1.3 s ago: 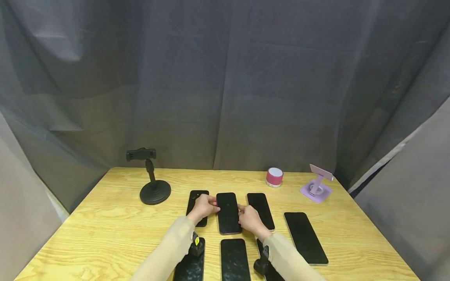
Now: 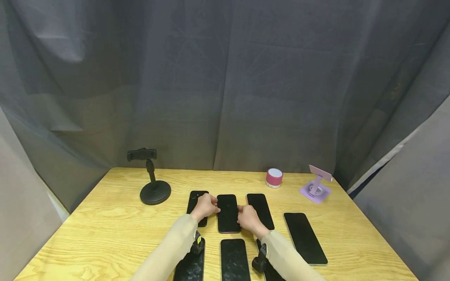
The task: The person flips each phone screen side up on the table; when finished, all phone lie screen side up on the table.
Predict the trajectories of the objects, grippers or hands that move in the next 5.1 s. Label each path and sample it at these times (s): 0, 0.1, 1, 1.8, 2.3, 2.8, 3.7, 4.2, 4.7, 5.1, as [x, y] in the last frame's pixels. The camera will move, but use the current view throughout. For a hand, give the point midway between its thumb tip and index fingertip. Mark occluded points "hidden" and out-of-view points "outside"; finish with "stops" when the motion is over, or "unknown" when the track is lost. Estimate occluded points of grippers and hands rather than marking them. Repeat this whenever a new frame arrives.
left hand: [226, 203] [226, 203] [216, 193] [207, 194] [206, 195] [206, 192] [198, 189] [201, 192] [204, 194] [207, 192]
right hand: [244, 206] [244, 206] [219, 209] [212, 218] [211, 219] [210, 223] [206, 213] [203, 213] [202, 213] [205, 210]

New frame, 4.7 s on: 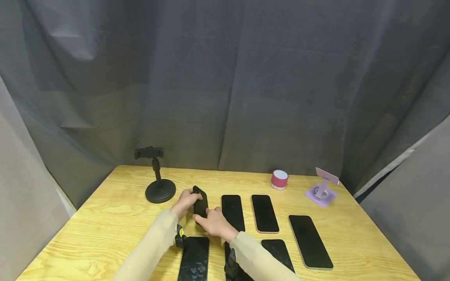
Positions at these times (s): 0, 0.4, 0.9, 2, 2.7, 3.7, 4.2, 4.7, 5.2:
left hand: [208, 194] [211, 192] [212, 186] [205, 198] [200, 199] [202, 201] stops
right hand: [207, 213] [209, 210] [210, 210] [214, 207] [216, 222] [216, 224] [216, 227] stops

